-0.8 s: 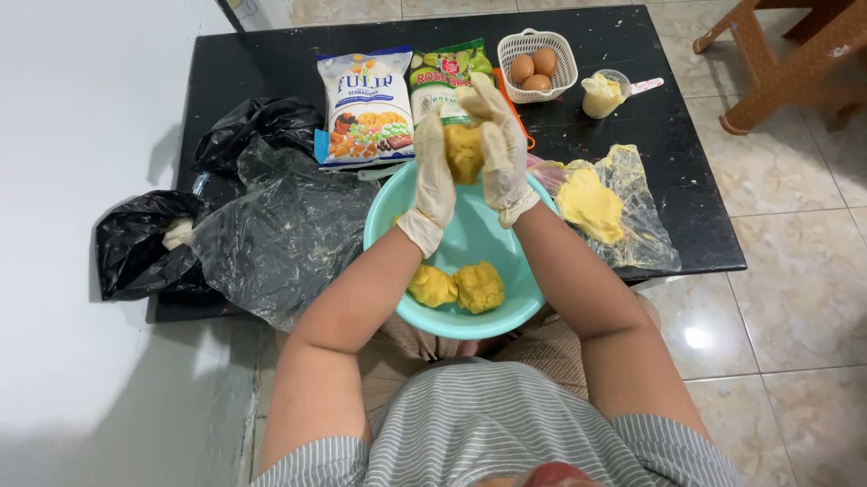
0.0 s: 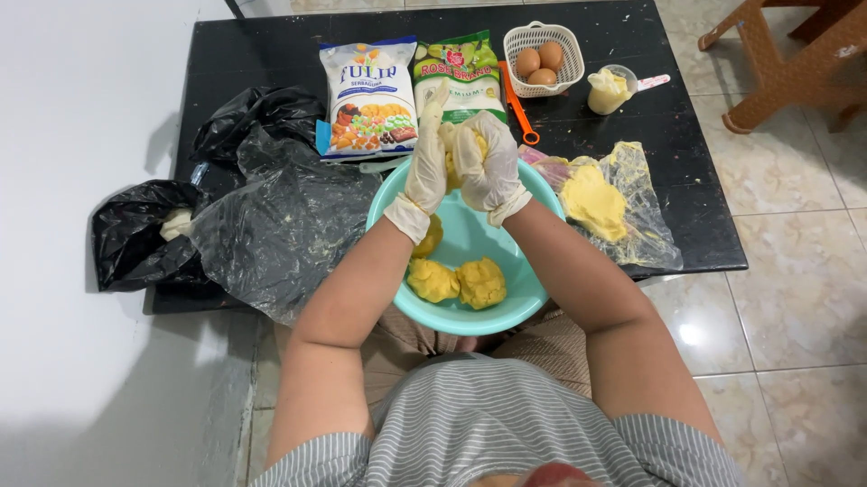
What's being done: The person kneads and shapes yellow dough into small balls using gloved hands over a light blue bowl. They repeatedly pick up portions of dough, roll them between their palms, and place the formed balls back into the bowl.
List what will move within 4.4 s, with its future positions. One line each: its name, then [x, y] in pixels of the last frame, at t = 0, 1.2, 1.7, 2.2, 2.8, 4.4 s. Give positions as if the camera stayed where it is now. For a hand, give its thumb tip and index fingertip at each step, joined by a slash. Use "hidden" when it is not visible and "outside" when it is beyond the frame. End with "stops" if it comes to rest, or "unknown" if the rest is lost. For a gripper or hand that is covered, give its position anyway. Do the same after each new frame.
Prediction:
yellow dough lump: [459, 153] [458, 168] [473, 138] [460, 156] [484, 141] [460, 204]
left hand: [436, 104]/[443, 78] [439, 103]/[465, 105] [440, 119]/[437, 96] [436, 114]/[446, 103] [452, 101]/[431, 89] [413, 156]/[394, 132]
right hand: [447, 150]/[446, 141] [445, 174]/[428, 149] [462, 143]/[474, 94] [448, 161]/[450, 113] [469, 136]/[465, 109] [437, 194]/[443, 197]

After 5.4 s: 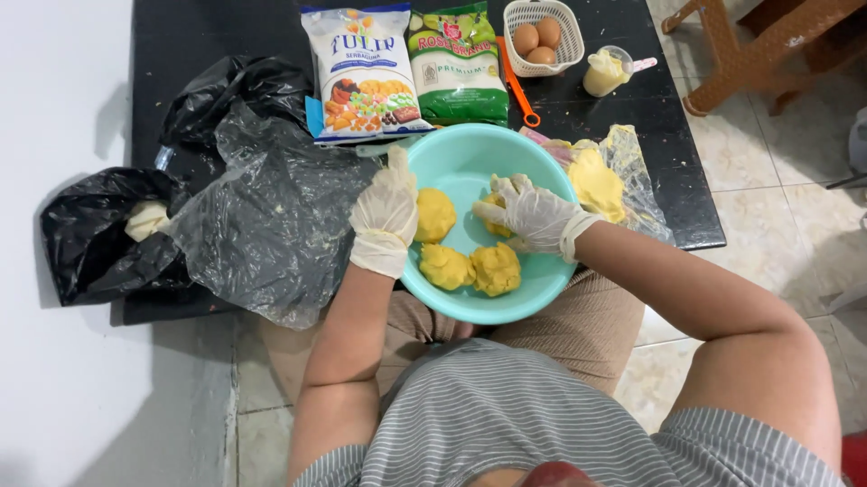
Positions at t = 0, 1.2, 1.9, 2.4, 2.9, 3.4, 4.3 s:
yellow dough lump: [497, 212] [502, 212] [490, 210] [476, 182] [509, 216] [489, 211] [511, 221]
right hand: [512, 249]/[471, 207] [512, 239]/[486, 201] [488, 226]/[479, 209] [462, 184]/[463, 168] [523, 251]/[487, 203] [492, 233]/[469, 217] [512, 249]/[513, 216]

